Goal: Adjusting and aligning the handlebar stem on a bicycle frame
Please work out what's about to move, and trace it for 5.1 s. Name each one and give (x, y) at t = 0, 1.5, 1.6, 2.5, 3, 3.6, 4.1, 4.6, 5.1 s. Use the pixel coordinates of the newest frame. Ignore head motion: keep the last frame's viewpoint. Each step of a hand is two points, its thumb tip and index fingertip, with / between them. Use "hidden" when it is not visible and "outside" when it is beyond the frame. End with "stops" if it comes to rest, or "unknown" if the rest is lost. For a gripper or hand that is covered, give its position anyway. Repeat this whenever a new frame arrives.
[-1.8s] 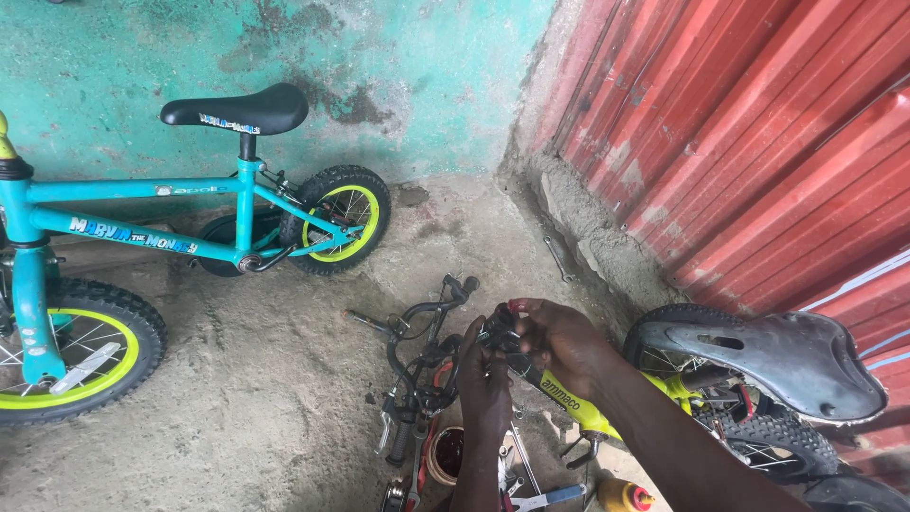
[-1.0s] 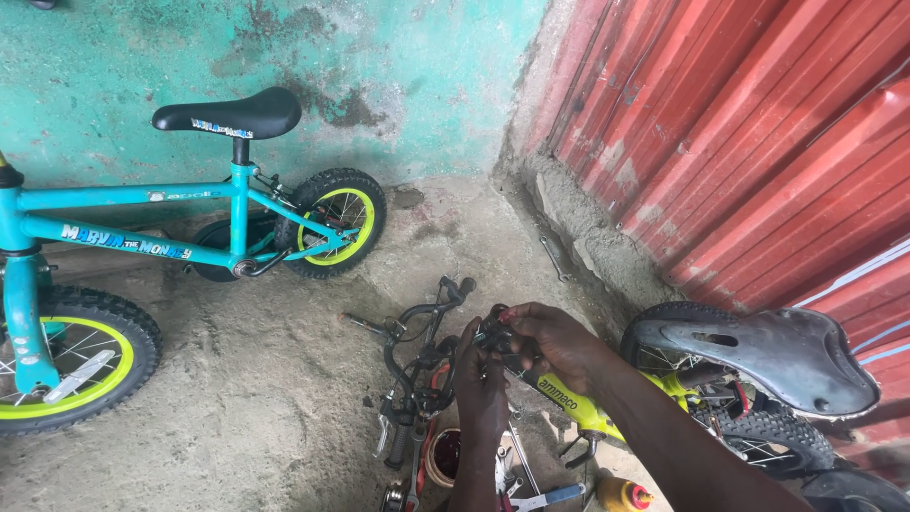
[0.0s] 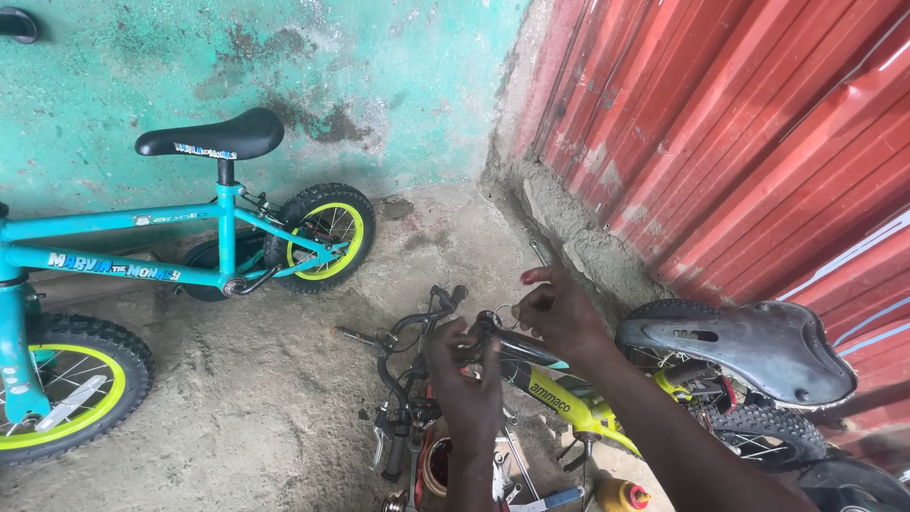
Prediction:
left hand: (500, 347)/(464, 321) (497, 364)/(475, 332) (496, 363)/(474, 333) (489, 365)/(472, 332) stops
right hand: (518, 313)/(524, 282) (500, 323)/(490, 293) (500, 330)/(490, 293) (506, 364)/(507, 290) (497, 373)/(513, 290) (511, 360)/(522, 286) (522, 357)/(514, 290) (520, 342)/(494, 325) (523, 344)/(511, 324)

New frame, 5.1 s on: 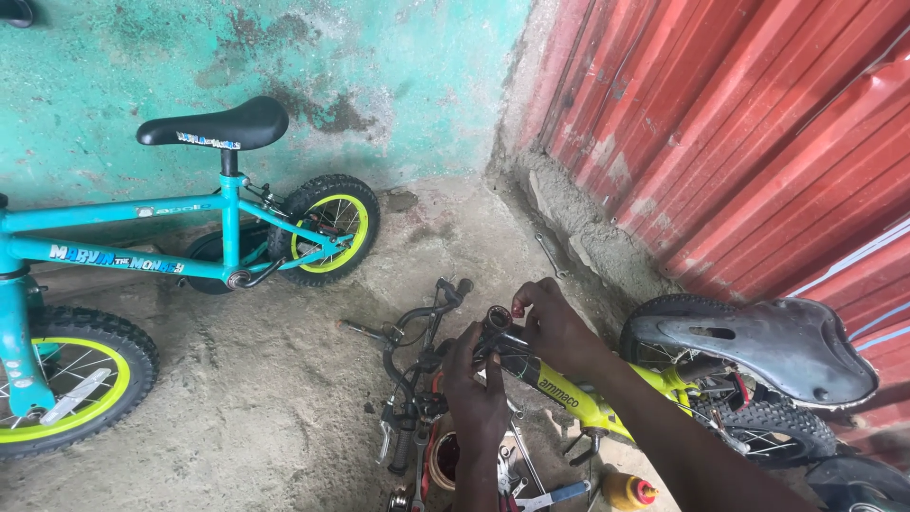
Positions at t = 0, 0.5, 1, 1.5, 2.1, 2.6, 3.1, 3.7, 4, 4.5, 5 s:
left hand: (496, 361)/(479, 325) (495, 362)/(478, 325) (494, 360)/(477, 324) (495, 362)/(478, 326) (492, 356)/(482, 329) (482, 373)/(470, 333) (482, 370)/(470, 333) (483, 370)/(470, 331) (482, 367)/(468, 331) (482, 370)/(469, 332) (489, 369)/(471, 331)
right hand: (529, 337)/(517, 316) (522, 343)/(511, 328) (520, 340)/(498, 307) (528, 314)/(508, 286) (482, 367)/(469, 311) (490, 349)/(484, 314) (507, 349)/(504, 322) (492, 356)/(493, 319) (494, 343)/(491, 322) (492, 334)/(486, 313) (487, 347)/(492, 298)

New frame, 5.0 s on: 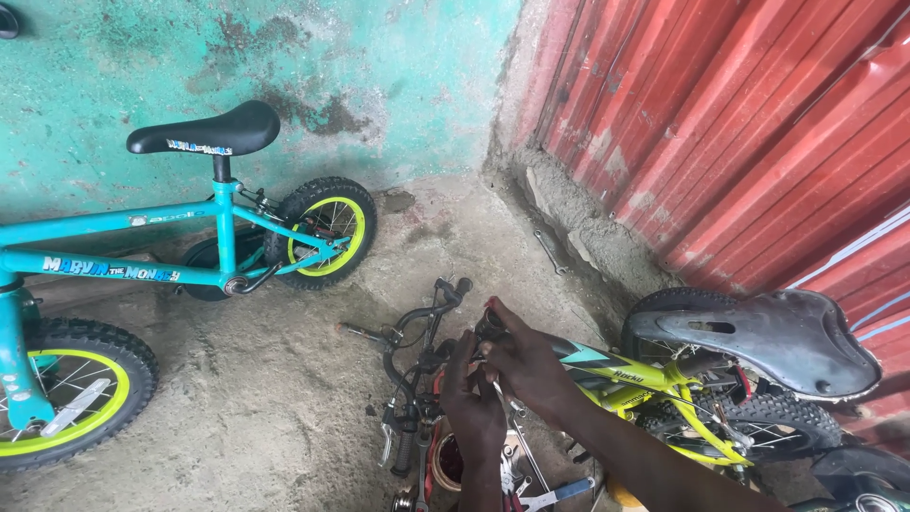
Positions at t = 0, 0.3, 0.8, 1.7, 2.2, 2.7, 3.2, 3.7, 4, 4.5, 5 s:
left hand: (490, 374)/(471, 336) (452, 385)/(448, 361) (459, 392)/(439, 377) (468, 385)/(461, 365) (470, 386)/(467, 366) (471, 373)/(457, 372) (476, 371)/(458, 379) (481, 365)/(469, 383) (483, 369)/(473, 374) (482, 367)/(465, 369) (476, 387)/(447, 360)
right hand: (487, 352)/(491, 302) (498, 327)/(511, 282) (532, 366)/(540, 303) (529, 364)/(539, 298) (532, 367)/(542, 297) (526, 365)/(548, 299) (525, 368)/(547, 300) (522, 367)/(545, 299) (523, 366)/(546, 300) (517, 371)/(537, 305) (516, 385)/(529, 302)

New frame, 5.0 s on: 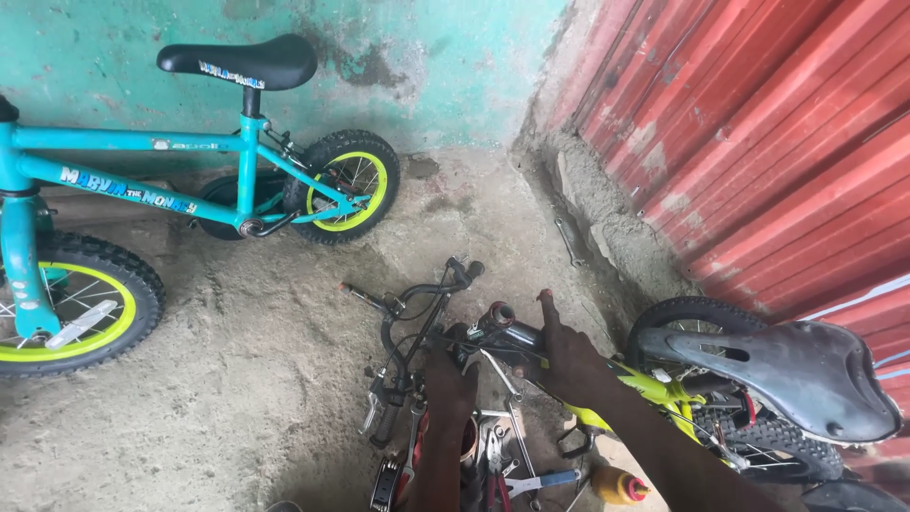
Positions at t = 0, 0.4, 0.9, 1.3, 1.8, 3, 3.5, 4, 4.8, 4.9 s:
dark cloth rag: hidden hidden hidden hidden hidden outside outside (466, 494) outside outside
left hand: (475, 369)/(450, 337) (475, 378)/(458, 352) (482, 386)/(460, 345) (477, 389)/(458, 350) (463, 386)/(449, 351) (447, 416)/(468, 426) (449, 410)/(469, 425) (426, 463)/(415, 469) (467, 491)/(463, 485) (471, 499)/(467, 492)
right hand: (520, 374)/(546, 293) (533, 337)/(539, 280) (508, 347)/(500, 305) (496, 352)/(499, 318) (523, 375)/(515, 337) (484, 461)/(480, 462) (533, 485)/(506, 456) outside/(481, 504) outside outside

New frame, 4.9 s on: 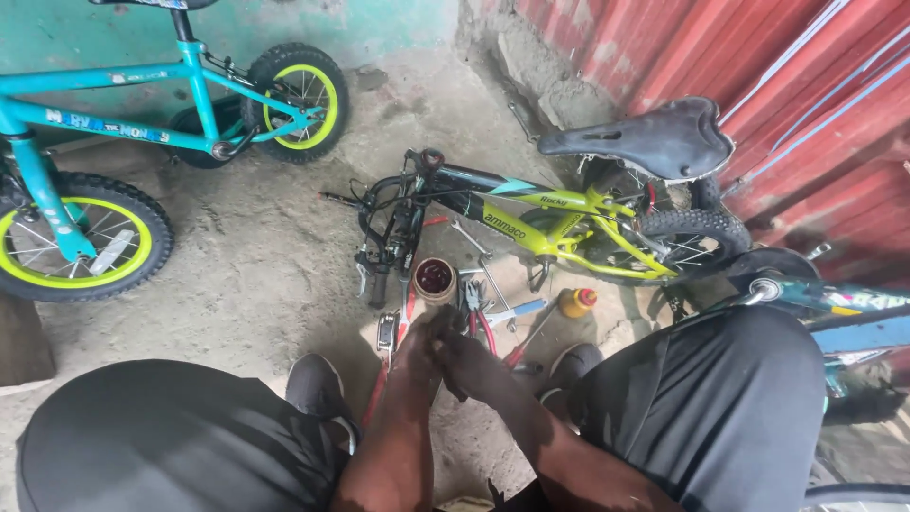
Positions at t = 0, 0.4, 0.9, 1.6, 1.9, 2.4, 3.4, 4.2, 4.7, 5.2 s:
open jar of red grease: (434, 280) (434, 280) (434, 280) (442, 268) (446, 233) (457, 224) stops
dark cloth rag: (446, 348) (490, 330) (455, 374) (452, 341) (448, 321) (436, 308) (452, 313) (476, 297) (464, 311) (452, 306)
small metal headset ring: hidden hidden hidden hidden hidden hidden hidden hidden (494, 287) (469, 284)
left hand: (449, 303)/(450, 306) (476, 320)/(480, 321) (426, 309)/(441, 324) (424, 299)/(419, 299) (421, 304)/(418, 300) (428, 316)/(416, 309) (423, 307)/(427, 310) (471, 294)/(468, 285) (442, 287)/(448, 291) (450, 299)/(452, 287)
right hand: (434, 343)/(434, 337) (487, 318)/(486, 328) (447, 346)/(439, 341) (438, 293)/(466, 255) (433, 246)/(450, 224) (454, 267)/(456, 261) (460, 286)/(462, 280) (501, 300)/(500, 296) (475, 293)/(482, 283) (472, 287)/(471, 275)

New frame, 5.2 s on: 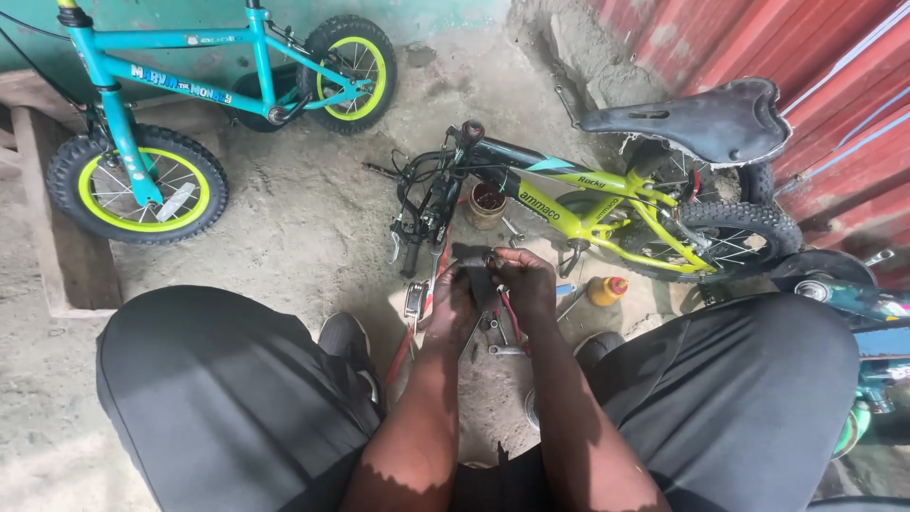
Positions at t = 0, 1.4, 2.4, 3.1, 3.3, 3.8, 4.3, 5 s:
dark cloth rag: (476, 279) (481, 314) (484, 310) (489, 304) (494, 298) (475, 275) (482, 286) (496, 276)
left hand: (474, 274)/(477, 263) (487, 275)/(490, 278) (478, 280)/(489, 275) (492, 271)/(497, 273) (497, 262)/(496, 261) (465, 266)/(473, 260) (483, 263)/(482, 262) (489, 269)/(499, 263)
right hand: (496, 264)/(497, 252) (477, 273)/(484, 259) (484, 275)/(482, 261) (510, 267)/(503, 278) (517, 268)/(498, 282) (513, 255)/(503, 243) (493, 259)/(491, 252) (508, 267)/(502, 254)

